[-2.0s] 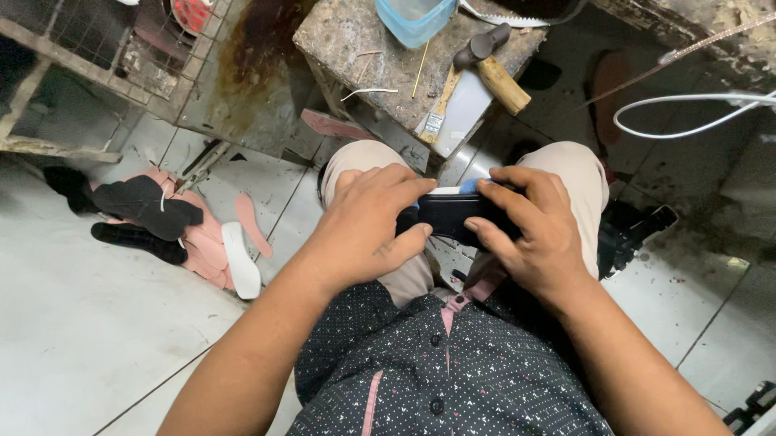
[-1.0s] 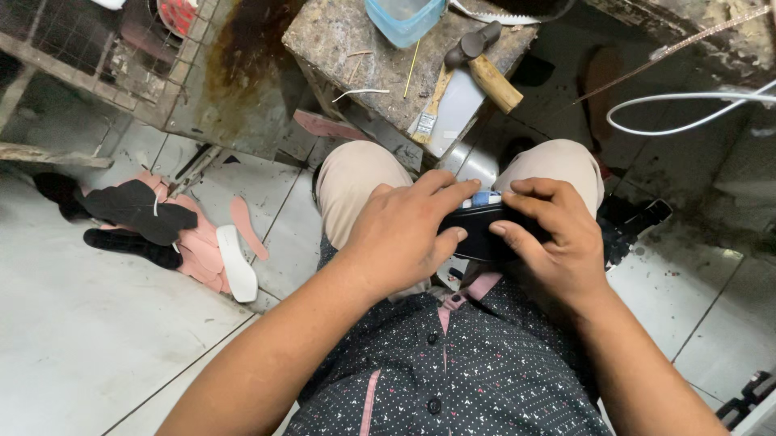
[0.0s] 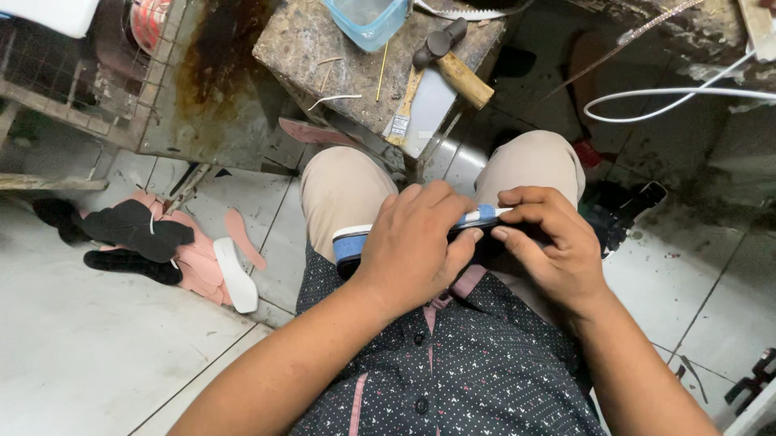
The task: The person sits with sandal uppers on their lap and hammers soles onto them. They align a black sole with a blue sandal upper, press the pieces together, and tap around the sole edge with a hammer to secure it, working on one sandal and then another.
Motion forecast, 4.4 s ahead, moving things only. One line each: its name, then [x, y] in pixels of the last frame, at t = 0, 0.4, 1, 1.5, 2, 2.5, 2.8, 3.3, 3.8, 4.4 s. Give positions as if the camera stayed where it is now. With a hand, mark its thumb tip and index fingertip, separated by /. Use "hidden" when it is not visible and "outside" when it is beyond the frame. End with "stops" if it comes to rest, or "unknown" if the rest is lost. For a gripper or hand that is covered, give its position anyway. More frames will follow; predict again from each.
blue denim sandal with white insole and black sole: [436, 233] [439, 244] [433, 241] [429, 243] [418, 256] [405, 260] [420, 260] [418, 282] [423, 295] [405, 292]
left hand: [475, 239]/[474, 212] [471, 251]/[472, 222] [455, 247]/[454, 222] [419, 255]/[416, 233] [410, 267]/[409, 248] [397, 272]/[392, 242] [393, 308]/[384, 241] [427, 328]/[411, 253] [456, 362]/[409, 223] [430, 350]/[377, 219]
right hand: [499, 236]/[504, 214] [498, 242]/[498, 223] [472, 245]/[474, 221] [457, 258]/[456, 222] [438, 266]/[444, 246] [422, 271]/[419, 251] [458, 275]/[458, 247] [457, 324]/[443, 250] [435, 333]/[461, 252] [417, 332]/[423, 246]

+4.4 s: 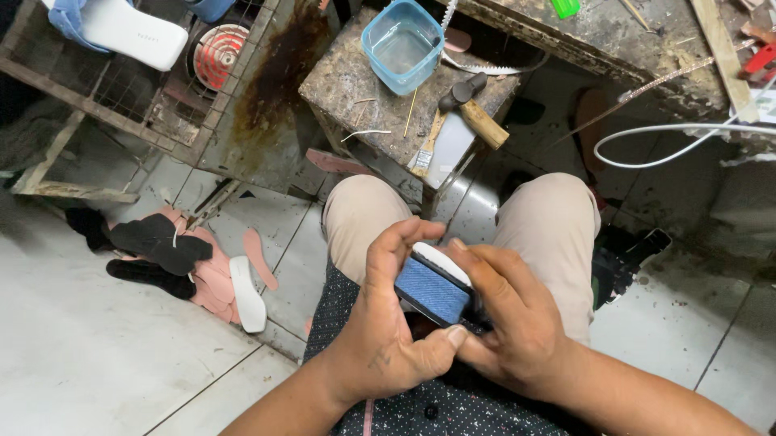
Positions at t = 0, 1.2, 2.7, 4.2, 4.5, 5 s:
blue denim sandal with white insole and black sole: [435, 286] [392, 285] [372, 269] [364, 274] [374, 286] [371, 250]
ball-peen hammer with wooden handle: [473, 113] [516, 308] [487, 309] [477, 334] [454, 359] [446, 345]
left hand: [456, 336]/[414, 224] [402, 255]/[411, 232] [376, 263]/[399, 223] [387, 328]/[405, 268] [348, 265]/[380, 253] [358, 269]/[355, 222]
right hand: [442, 325]/[455, 245] [463, 321]/[495, 300] [426, 334]/[459, 300] [430, 354]/[464, 321] [404, 375]/[435, 338] [395, 360]/[429, 326]

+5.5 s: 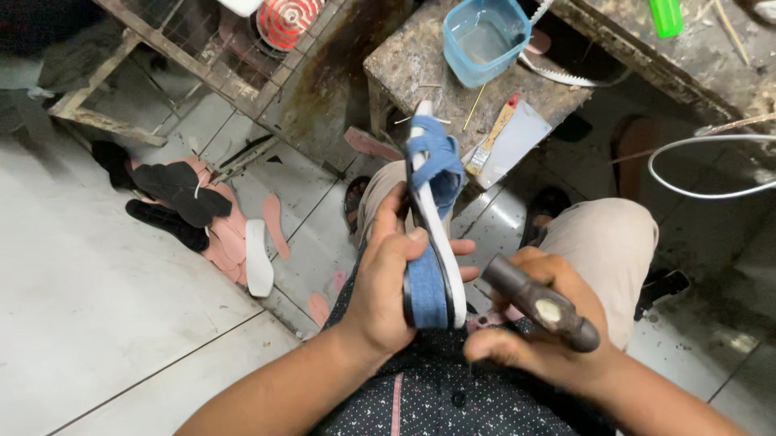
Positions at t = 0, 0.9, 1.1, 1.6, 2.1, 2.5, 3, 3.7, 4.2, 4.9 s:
blue denim sandal with white insole and black sole: [432, 224] [466, 282] [467, 280] [454, 276] [465, 304] [403, 260] [395, 254] [387, 258] [388, 261] [380, 262]
ball-peen hammer with wooden handle: [541, 304] [608, 316] [546, 316] [537, 323] [555, 325] [469, 285] [457, 272] [451, 266] [455, 258] [446, 275]
left hand: [409, 235]/[416, 184] [498, 342]/[487, 232] [486, 329]/[489, 225] [464, 316]/[474, 238] [477, 334]/[494, 264] [422, 288]/[438, 235] [408, 278]/[422, 235] [401, 268]/[424, 234] [403, 267]/[430, 238] [398, 257]/[423, 242]
right hand: [468, 350]/[504, 293] [552, 337]/[571, 296] [523, 343]/[546, 306] [492, 337]/[529, 303] [521, 354]/[545, 321] [452, 299]/[470, 279] [436, 296]/[455, 272] [431, 287]/[449, 262] [436, 282]/[452, 258] [424, 293]/[443, 273]

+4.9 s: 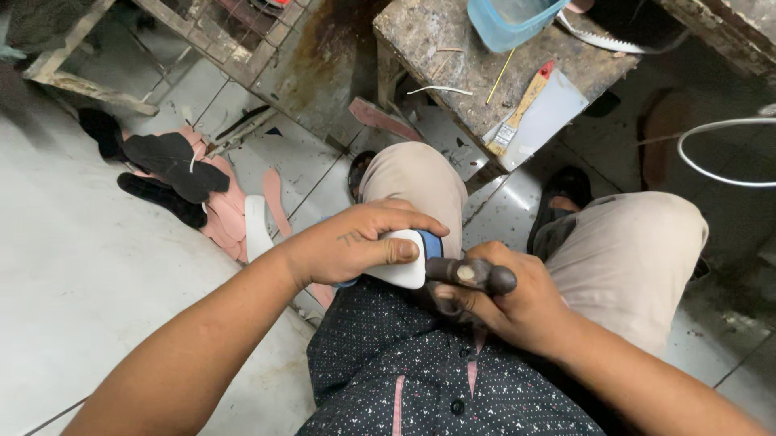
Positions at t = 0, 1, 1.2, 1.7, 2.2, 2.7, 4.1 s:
blue denim sandal with white insole and black sole: [394, 259] [399, 259] [398, 254] [398, 255] [394, 255] [370, 240] [418, 229]
ball-peen hammer with wooden handle: [470, 275] [469, 289] [462, 299] [499, 273] [476, 248] [462, 250] [487, 260]
left hand: [416, 255]/[444, 236] [418, 253]/[444, 234] [419, 251]/[443, 229] [417, 258]/[443, 233] [412, 268]/[442, 240] [411, 264]/[440, 243] [438, 247]/[438, 187]
right hand: [444, 295]/[467, 273] [443, 308]/[469, 286] [436, 303]/[466, 281] [450, 289]/[472, 266] [446, 280]/[460, 257] [440, 274]/[459, 251] [464, 274]/[486, 252]

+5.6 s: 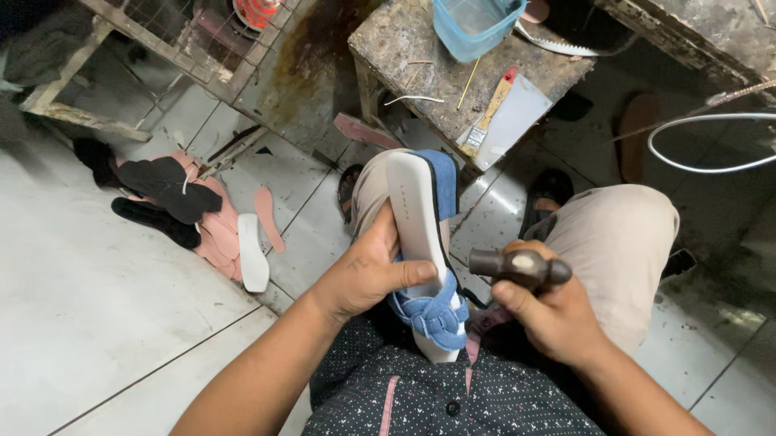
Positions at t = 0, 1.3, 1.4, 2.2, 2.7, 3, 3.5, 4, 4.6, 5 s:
blue denim sandal with white insole and black sole: [424, 252] [415, 254] [415, 252] [391, 244] [510, 258] [503, 253] [404, 188] [415, 191] [425, 244] [422, 248]
ball-peen hammer with wooden handle: [519, 266] [464, 220] [464, 213] [473, 223] [582, 195] [631, 301] [496, 277] [485, 245] [482, 259] [486, 252]
left hand: [431, 269]/[426, 190] [410, 225]/[411, 171] [408, 220]/[414, 172] [423, 142]/[440, 153] [541, 326]/[541, 209] [414, 260]/[413, 213] [383, 171]/[436, 199] [405, 184]/[431, 211] [418, 246]/[450, 259] [411, 252]/[440, 264]
right hand: [490, 290]/[493, 268] [447, 226]/[444, 234] [445, 227]/[444, 238] [441, 230]/[461, 216] [600, 218]/[521, 224] [553, 355]/[560, 261] [456, 307]/[475, 276] [455, 264]/[469, 261] [451, 275]/[472, 273] [460, 274]/[472, 269]

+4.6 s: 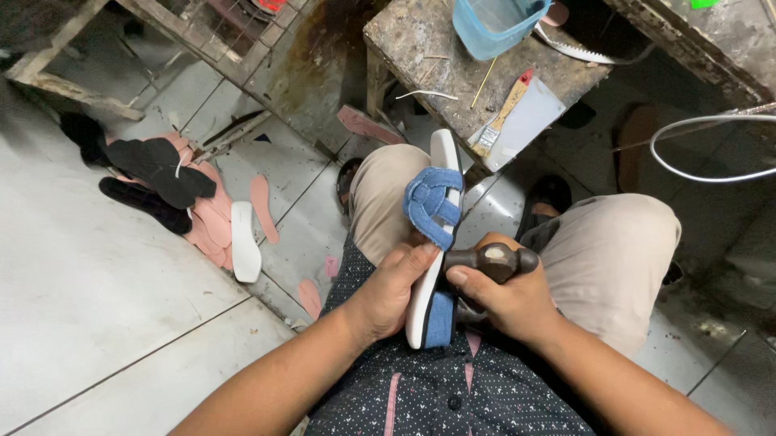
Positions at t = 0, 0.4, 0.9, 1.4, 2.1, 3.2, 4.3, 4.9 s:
blue denim sandal with white insole and black sole: [435, 242] [432, 247] [432, 239] [416, 260] [418, 259] [419, 246] [481, 313] [499, 305]
ball-peen hammer with wooden handle: [492, 260] [497, 254] [498, 280] [465, 286] [487, 261] [490, 231] [575, 306] [583, 282]
left hand: [430, 245]/[459, 259] [422, 250]/[448, 263] [430, 274]/[439, 240] [432, 290]/[419, 154] [423, 281]/[420, 163] [438, 248]/[431, 152] [511, 335]/[507, 267] [531, 348]/[547, 290]
right hand: [460, 275]/[481, 274] [469, 274]/[481, 270] [452, 325]/[474, 262] [451, 317]/[455, 285] [465, 290]/[468, 269] [465, 255]/[466, 246] [525, 333]/[550, 305] [575, 314]/[546, 292]

